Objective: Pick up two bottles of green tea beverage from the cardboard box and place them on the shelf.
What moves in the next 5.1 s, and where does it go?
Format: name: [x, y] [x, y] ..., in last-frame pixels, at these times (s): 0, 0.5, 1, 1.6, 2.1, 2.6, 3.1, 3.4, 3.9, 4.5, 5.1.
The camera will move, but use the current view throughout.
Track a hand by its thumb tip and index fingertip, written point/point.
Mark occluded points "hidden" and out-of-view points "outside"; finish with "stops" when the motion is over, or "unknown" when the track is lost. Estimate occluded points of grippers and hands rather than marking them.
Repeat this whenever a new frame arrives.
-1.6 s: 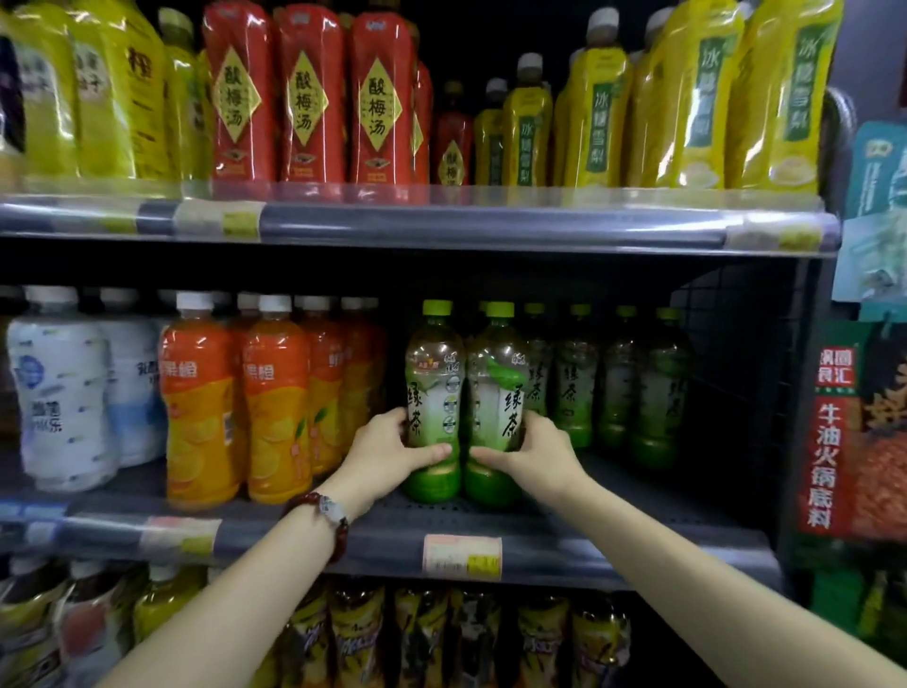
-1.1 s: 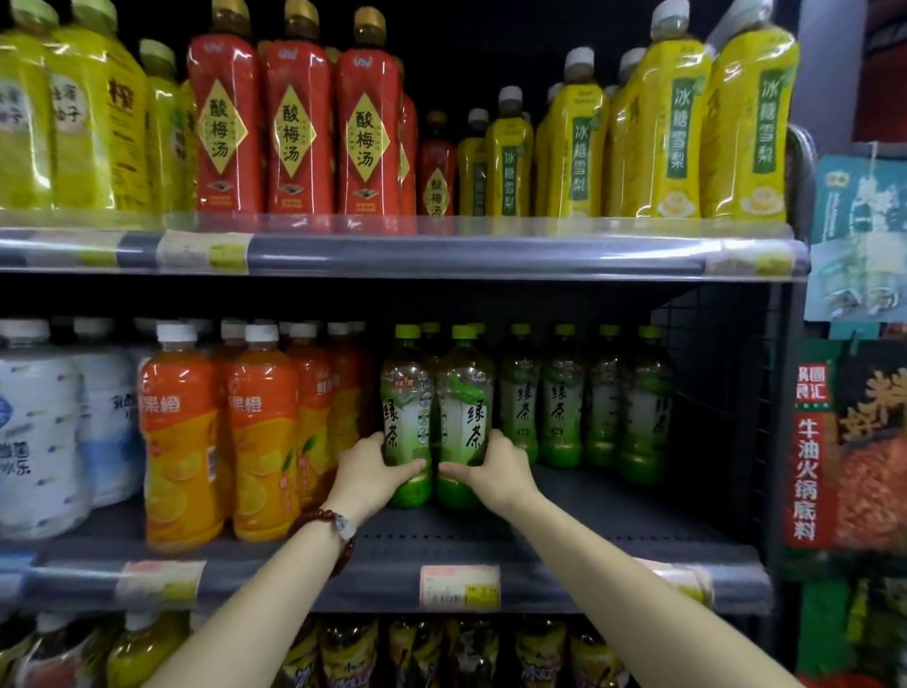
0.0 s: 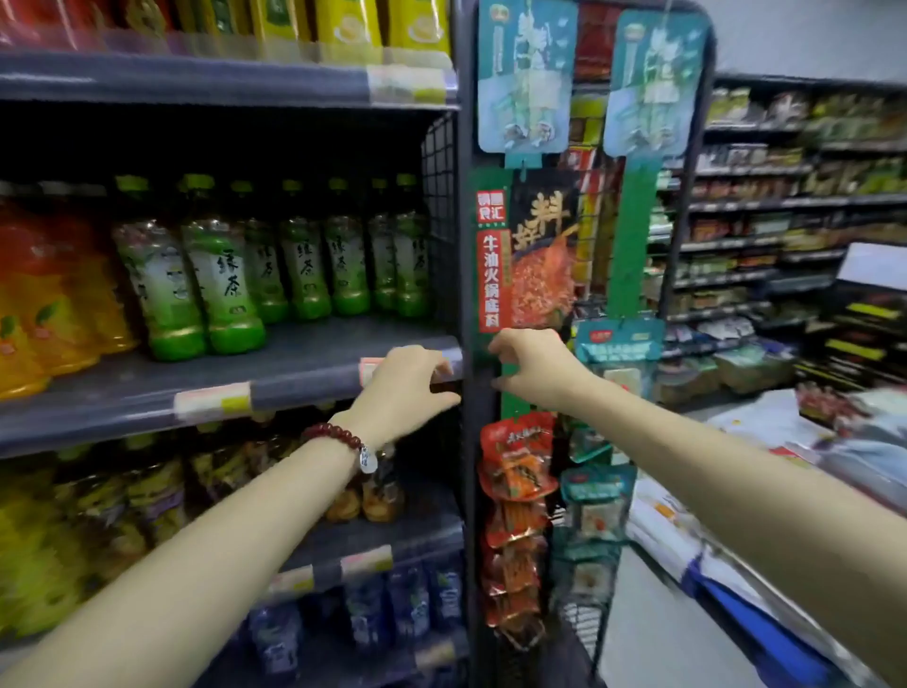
green tea bottle with green cap: hidden outside outside outside outside outside outside outside outside [576, 664] [565, 542]
green tea bottle with green cap: hidden outside outside outside outside outside outside outside outside [619, 661] [617, 548]
left hand: [462, 391]/[449, 368] [583, 546]/[576, 529] outside outside outside outside outside outside outside [598, 633]/[589, 618] [594, 494]/[584, 478]
right hand: [496, 379]/[491, 347] [639, 547]/[646, 521] outside/[678, 683] outside outside outside outside outside outside [610, 632]/[611, 618] [599, 494]/[603, 486]

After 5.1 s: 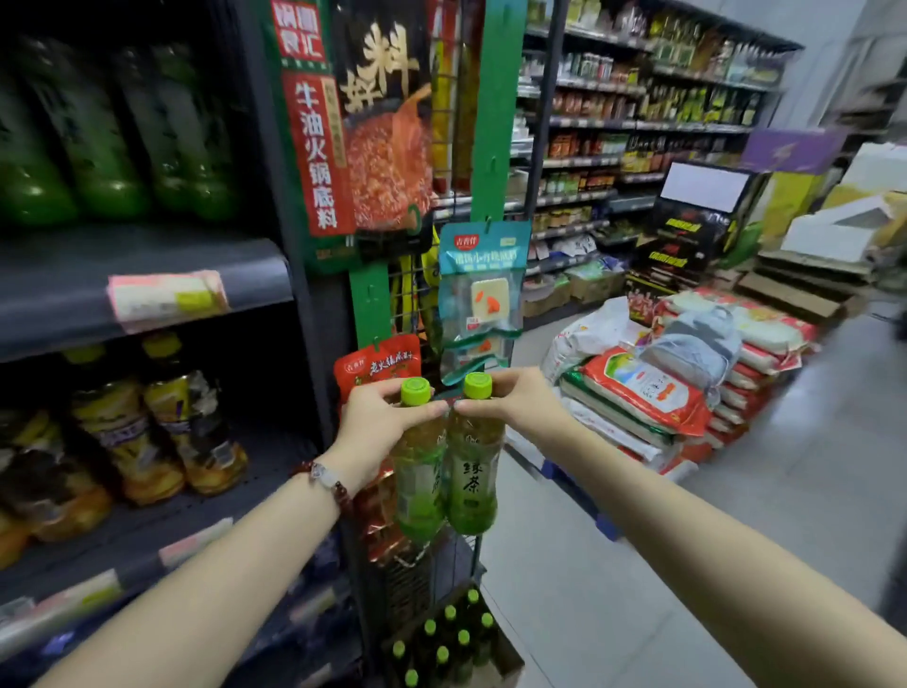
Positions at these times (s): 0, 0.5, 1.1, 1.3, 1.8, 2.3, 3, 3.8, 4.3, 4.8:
green tea bottle with green cap: [419, 465] [273, 400] outside outside outside outside outside outside outside outside
green tea bottle with green cap: [475, 458] [380, 387] outside outside outside outside outside outside outside outside
left hand: [448, 408]/[436, 391] [325, 290]/[312, 273] outside outside outside outside outside outside outside [142, 256]/[119, 241]
right hand: [453, 407]/[458, 397] [342, 294]/[349, 285] outside outside outside outside/[41, 70] outside/[64, 112] outside/[21, 112] outside/[22, 154] [179, 254]/[176, 234]

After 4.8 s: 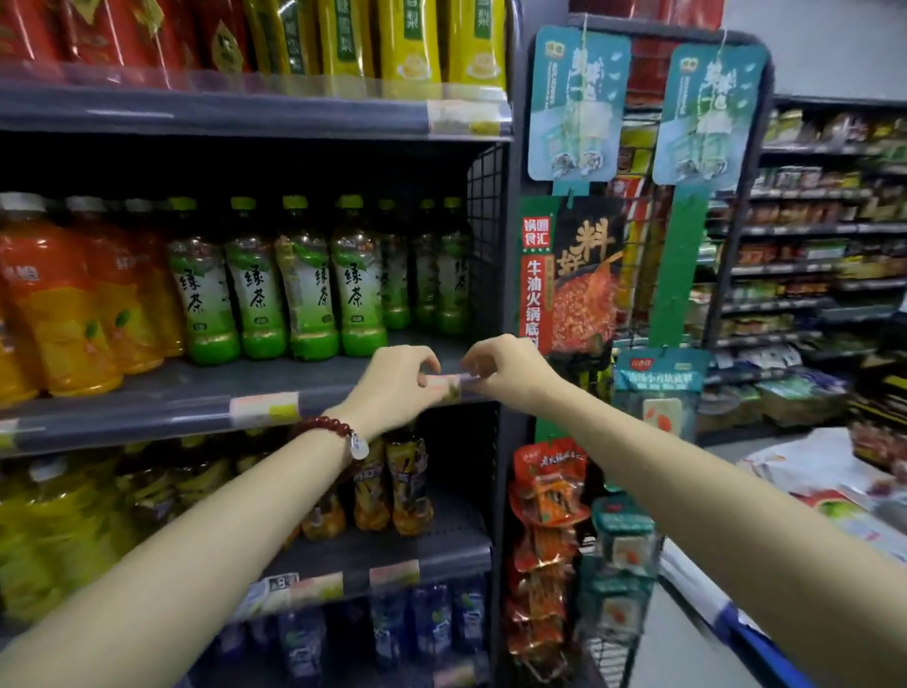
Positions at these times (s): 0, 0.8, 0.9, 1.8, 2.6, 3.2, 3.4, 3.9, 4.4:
left hand: [453, 383]/[439, 372] [614, 613]/[605, 594] [615, 644]/[607, 628] outside outside outside outside outside outside
right hand: [467, 382]/[464, 368] [662, 622]/[658, 610] [659, 657]/[657, 646] outside outside outside outside outside outside

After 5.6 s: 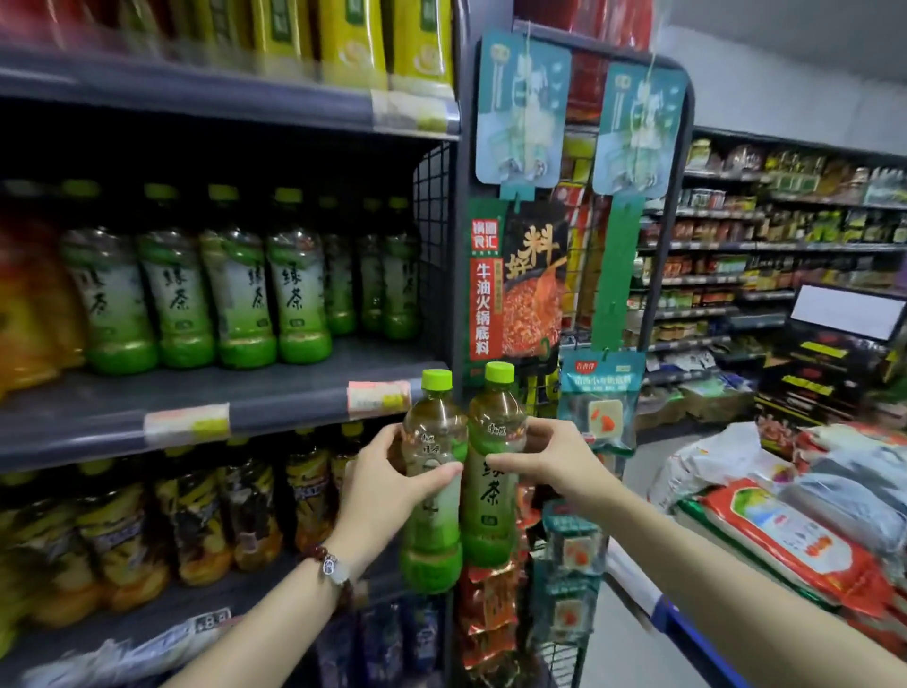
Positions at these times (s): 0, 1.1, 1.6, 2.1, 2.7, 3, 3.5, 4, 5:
green tea bottle with green cap: [432, 485] [322, 269] [328, 270] [338, 275] [340, 264] [342, 271] [339, 260] [339, 260] hidden
green tea bottle with green cap: [493, 470] [385, 269] [386, 270] [390, 273] [390, 263] [391, 269] [391, 255] [391, 255] hidden
left hand: [461, 470]/[431, 435] [362, 263]/[294, 224] [355, 282]/[303, 235] [362, 311]/[319, 284] [358, 304]/[320, 278] [358, 313]/[321, 282] [349, 315]/[334, 293] [384, 397]/[379, 374] [539, 677]/[533, 663]
right hand: [488, 462]/[491, 447] [367, 275]/[384, 244] [372, 266]/[411, 233] [382, 301]/[410, 274] [387, 295]/[418, 271] [394, 318]/[411, 292] [387, 319]/[401, 301] [426, 395]/[426, 369] [593, 678]/[599, 656]

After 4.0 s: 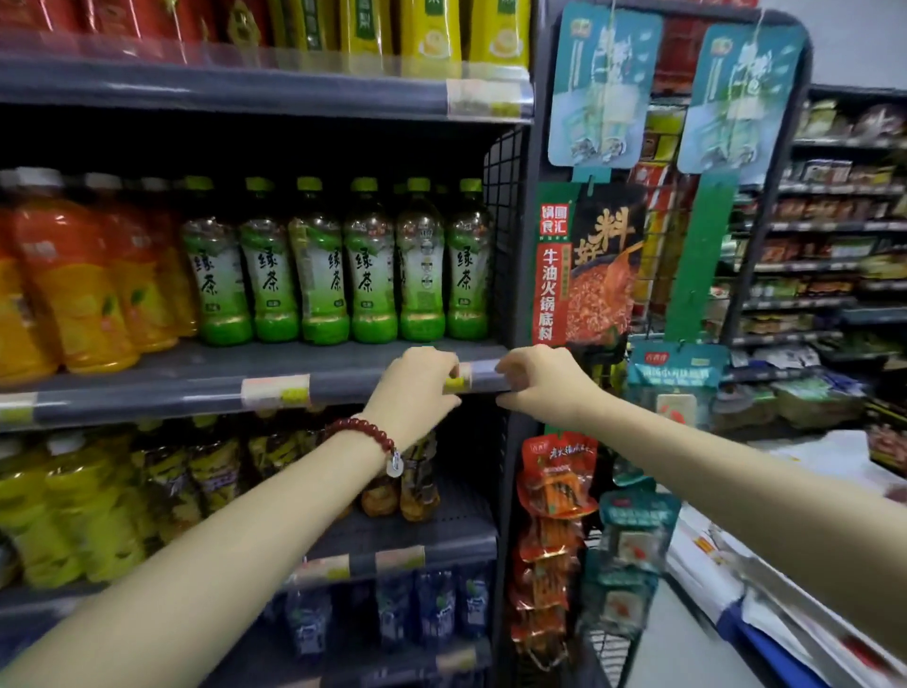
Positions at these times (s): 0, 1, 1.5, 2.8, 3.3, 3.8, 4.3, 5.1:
green tea bottle with green cap: hidden outside outside outside outside outside [606, 647] [534, 485]
green tea bottle with green cap: hidden outside outside outside outside outside [661, 671] [608, 489]
left hand: [458, 392]/[455, 371] outside/[594, 678] outside outside outside outside [630, 650]/[602, 616] [577, 455]/[555, 428]
right hand: [498, 394]/[500, 369] outside outside outside outside outside [644, 666]/[660, 638] [598, 457]/[604, 449]

